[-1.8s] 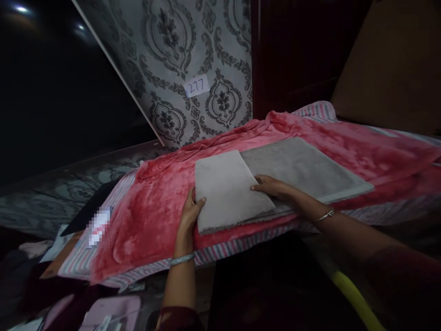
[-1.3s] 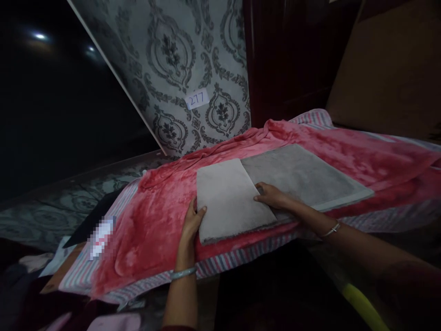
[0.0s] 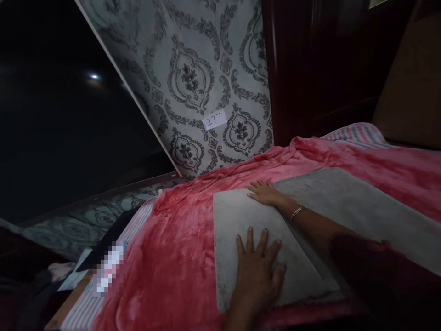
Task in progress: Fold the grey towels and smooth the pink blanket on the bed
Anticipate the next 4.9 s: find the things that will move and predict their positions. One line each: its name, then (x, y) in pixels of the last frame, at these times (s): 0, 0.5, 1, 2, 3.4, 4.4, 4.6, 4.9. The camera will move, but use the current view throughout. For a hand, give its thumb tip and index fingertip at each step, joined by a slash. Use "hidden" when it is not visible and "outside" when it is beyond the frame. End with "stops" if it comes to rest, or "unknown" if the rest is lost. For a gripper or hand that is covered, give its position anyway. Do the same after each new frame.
grey towel: (310, 230) (310, 230) (310, 230) (310, 230) (288, 227) (260, 242) (265, 243) (268, 244)
left hand: (285, 269)/(282, 241) (277, 276)/(288, 264) (236, 206)/(236, 199) (234, 223)/(235, 210) (220, 234)/(214, 223) unknown
right hand: (247, 195)/(245, 187) (235, 232)/(226, 217) (234, 256)/(222, 236) (252, 317)/(230, 273) (381, 219)/(377, 201) (351, 220)/(348, 218) (352, 221)/(339, 216) (393, 234)/(358, 220)

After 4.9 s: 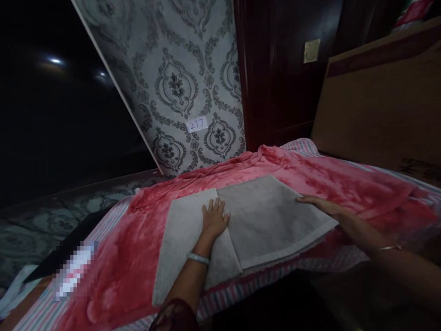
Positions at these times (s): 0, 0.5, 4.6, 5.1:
grey towel: (238, 228) (211, 239) (232, 230) (231, 231)
left hand: (228, 214)/(225, 202) (184, 196)/(196, 197) unknown
right hand: (308, 205)/(294, 201) (196, 195)/(192, 190) (257, 205)/(257, 202) (253, 200)/(252, 193)

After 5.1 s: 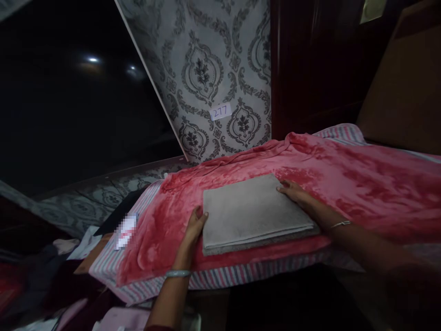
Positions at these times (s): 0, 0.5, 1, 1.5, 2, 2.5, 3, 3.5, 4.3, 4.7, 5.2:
left hand: (208, 210)/(201, 204) (233, 195)/(224, 186) (229, 195)/(217, 190) (214, 209)/(209, 199) (251, 235)/(247, 215) (270, 246)/(267, 220) (251, 254)/(256, 235) (259, 194)/(251, 182) (221, 197)/(213, 190) (257, 188)/(251, 180) (217, 196)/(212, 189)
right hand: (276, 187)/(275, 180) (243, 190)/(241, 179) (244, 194)/(243, 184) (263, 201)/(257, 190) (263, 224)/(254, 210) (271, 232)/(262, 214) (270, 232)/(263, 215) (261, 185)/(257, 176) (261, 186)/(257, 178) stops

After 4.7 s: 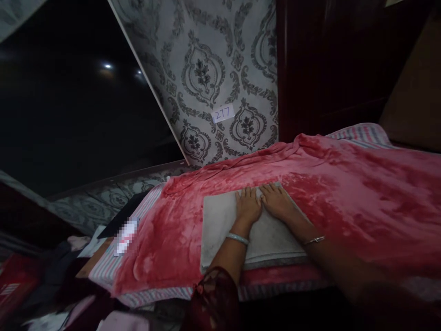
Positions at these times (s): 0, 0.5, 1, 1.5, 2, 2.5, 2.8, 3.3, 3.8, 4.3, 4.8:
grey towel: (254, 228) (254, 228) (254, 228) (254, 228) (254, 228) (253, 226) (250, 223) (263, 187) (247, 220) (249, 214) (249, 221)
left hand: (261, 198)/(255, 188) (217, 204)/(213, 196) (294, 254)/(276, 225) (217, 268)/(218, 247) (218, 270)/(226, 246) (274, 255)/(273, 229) (263, 236)/(268, 224) (248, 154)/(248, 153) (217, 203)/(217, 204) (223, 222)/(220, 216) (221, 222)/(218, 219)
right hand: (263, 196)/(260, 188) (263, 196)/(260, 187) (269, 206)/(264, 194) (268, 206)/(264, 195) (304, 218)/(300, 205) (299, 211)/(294, 199) (300, 207)/(293, 200) (288, 196)/(281, 190) unknown

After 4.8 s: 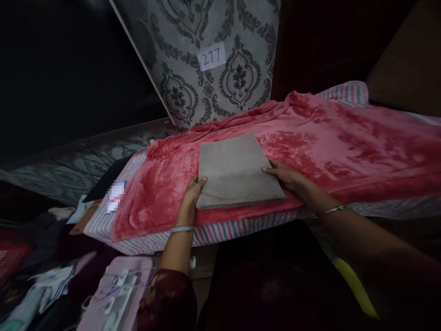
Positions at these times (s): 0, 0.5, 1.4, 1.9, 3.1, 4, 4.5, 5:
grey towel: (236, 172) (235, 171) (235, 172) (234, 173) (234, 171) (216, 205) (209, 210) (232, 174)
right hand: (260, 169)/(258, 163) (258, 158)/(258, 157) (250, 155)/(256, 145) (233, 166)/(233, 154) (260, 182)/(258, 179) (253, 165)/(252, 168) (228, 167)/(231, 165) (261, 155)/(265, 156)

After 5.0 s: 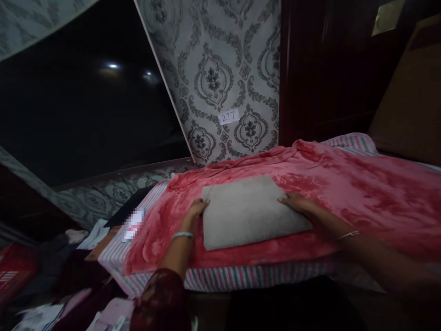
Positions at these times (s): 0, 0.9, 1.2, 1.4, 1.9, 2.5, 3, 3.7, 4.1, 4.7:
left hand: (213, 196)/(208, 196) (228, 196)/(222, 190) (227, 196)/(219, 190) (227, 195)/(219, 190) (227, 195)/(221, 189) (227, 195)/(220, 189) (227, 195)/(220, 189) (230, 194)/(223, 188) (260, 195)/(255, 186) (223, 197)/(215, 189)
right hand: (277, 196)/(281, 197) (234, 198)/(232, 189) (256, 186)/(257, 180) (261, 183)/(262, 178) (244, 210)/(241, 197) (282, 204)/(280, 195) (292, 205)/(285, 196) (260, 191)/(257, 184) stops

